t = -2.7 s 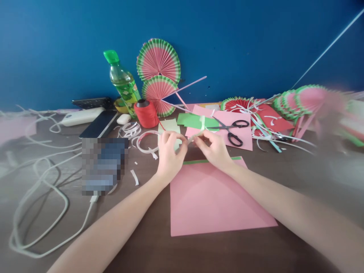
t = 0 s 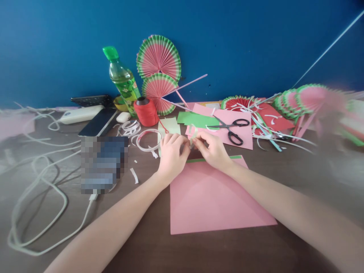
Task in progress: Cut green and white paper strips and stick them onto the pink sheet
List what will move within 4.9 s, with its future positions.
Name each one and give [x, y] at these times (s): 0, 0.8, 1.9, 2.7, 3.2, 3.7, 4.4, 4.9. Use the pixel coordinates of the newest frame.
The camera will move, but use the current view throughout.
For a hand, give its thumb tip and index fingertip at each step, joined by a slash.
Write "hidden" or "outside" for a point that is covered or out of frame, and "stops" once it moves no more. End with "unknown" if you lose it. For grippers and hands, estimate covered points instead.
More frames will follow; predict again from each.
pale green-white paper strip: [193, 137] [192, 137] [192, 137] [192, 137] [197, 133] [205, 121] [194, 134] [193, 136]
white tape backing strip: hidden hidden hidden hidden [187, 139] [157, 136] hidden hidden
left hand: [187, 143]/[188, 149] [188, 144]/[188, 150] [187, 144]/[189, 150] [187, 145]/[188, 151] [178, 141]/[182, 145] [147, 126]/[149, 132] [169, 131]/[175, 131] [192, 143]/[189, 148]
right hand: [193, 139]/[196, 147] [193, 141]/[197, 148] [194, 141]/[195, 148] [194, 142]/[198, 149] [200, 130]/[202, 139] [205, 120]/[206, 130] [199, 129]/[200, 134] [197, 136]/[195, 135]

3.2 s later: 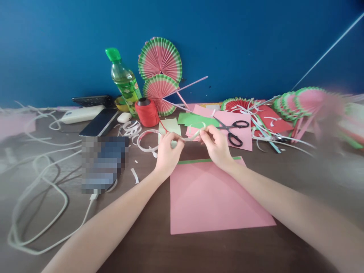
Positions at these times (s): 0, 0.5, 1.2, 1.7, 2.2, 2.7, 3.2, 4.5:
pale green-white paper strip: [197, 134] [205, 123] [194, 135] [194, 137] [213, 150] [208, 154] [208, 158] [204, 167]
white tape backing strip: [187, 140] [158, 136] hidden hidden hidden hidden hidden hidden
left hand: [179, 142]/[183, 146] [148, 126]/[150, 133] [170, 131]/[176, 131] [193, 144]/[190, 149] [186, 159]/[182, 161] [188, 156]/[183, 156] [179, 163]/[184, 153] [174, 167]/[176, 162]
right hand: [201, 131]/[202, 140] [206, 121]/[206, 131] [200, 130]/[201, 135] [198, 137]/[196, 136] [206, 138]/[212, 156] [214, 159]/[213, 154] [222, 160]/[228, 158] [225, 170]/[231, 169]

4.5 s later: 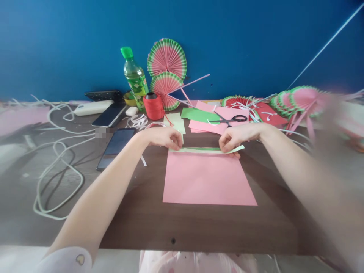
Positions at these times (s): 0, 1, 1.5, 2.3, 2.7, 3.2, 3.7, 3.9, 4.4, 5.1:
left hand: [178, 151]/[180, 148] [176, 150]/[171, 149] [176, 151]/[171, 150] [176, 151]/[171, 149] [177, 151]/[171, 149] [177, 151]/[171, 149] [177, 151]/[170, 150] [177, 152]/[169, 149] [168, 152]/[165, 149] [183, 150]/[181, 151]

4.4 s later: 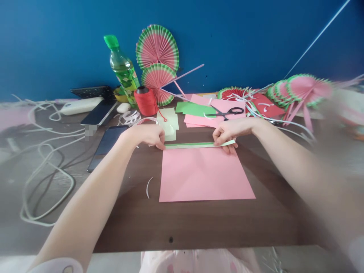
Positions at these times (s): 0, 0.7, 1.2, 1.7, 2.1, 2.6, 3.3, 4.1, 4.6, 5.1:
pale green-white paper strip: [199, 146] [199, 146] [199, 146] [199, 146] [203, 146] [212, 144] [207, 145] stops
left hand: [163, 150]/[159, 147] [177, 147]/[176, 147] [181, 146]/[176, 147] [180, 146]/[176, 147] [195, 145]/[197, 147] [205, 156]/[211, 141] unknown
right hand: [214, 147]/[221, 146] [213, 147]/[222, 145] [211, 146]/[221, 143] [212, 147]/[221, 144] [212, 147]/[221, 143] [212, 148]/[221, 145] [218, 145]/[227, 145] [219, 148]/[229, 146] [220, 148]/[231, 145] [229, 145]/[239, 139]

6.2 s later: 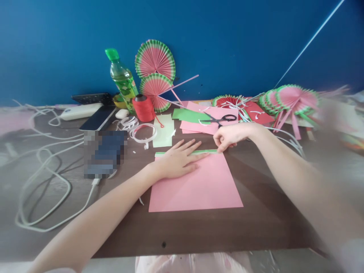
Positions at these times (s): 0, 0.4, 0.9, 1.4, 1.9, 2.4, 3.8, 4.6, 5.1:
pale green-white paper strip: [198, 153] [193, 150] [188, 133] [185, 130] [175, 131] [201, 127] stops
pink sheet with green edge: [192, 180] [193, 178] [196, 152] [194, 145] [191, 148] [197, 148] stops
bright green paper piece: [191, 116] [191, 116] [191, 116] [191, 116] [179, 116] [182, 85] [170, 130] [176, 137] [172, 135]
black-handled scissors: [218, 121] [218, 121] [218, 121] [218, 121] [218, 121] [218, 121] [224, 109] [194, 116] [187, 127]
left hand: [199, 167]/[209, 155] [201, 163]/[194, 137] [166, 130]/[166, 124] [186, 153]/[190, 138] [188, 157]/[189, 138] [173, 125]/[174, 124] [169, 131]/[172, 127] [172, 132]/[174, 127] [167, 130]/[176, 132]
right hand: [218, 154]/[222, 148] [206, 154]/[207, 147] [207, 132]/[207, 129] [203, 121]/[202, 119] [182, 122]/[183, 122] [196, 90]/[187, 86] [229, 115]/[222, 110] [188, 129]/[191, 118] [182, 139]/[186, 131]

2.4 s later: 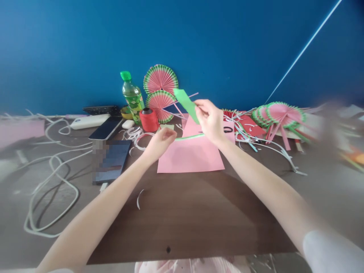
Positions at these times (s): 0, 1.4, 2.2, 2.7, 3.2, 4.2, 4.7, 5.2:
bright green paper piece: [188, 105] [175, 140] [181, 147] [179, 145] [174, 134] [183, 140] [169, 136] [168, 135]
black-handled scissors: [225, 130] [222, 123] [197, 129] [191, 138] [199, 136] [200, 128] [199, 127] [202, 152]
left hand: [177, 136]/[178, 135] [174, 141]/[176, 138] [177, 142]/[178, 138] [173, 141]/[181, 142] [172, 141]/[165, 135] [177, 142]/[171, 133] [175, 141]/[171, 136] [168, 138]/[165, 138]
right hand: [198, 108]/[191, 104] [227, 128]/[221, 122] [192, 140]/[194, 130] [186, 149]/[189, 141] [196, 145]/[198, 139] [205, 137]/[200, 129] [195, 136]/[196, 127] [203, 160]/[200, 159]

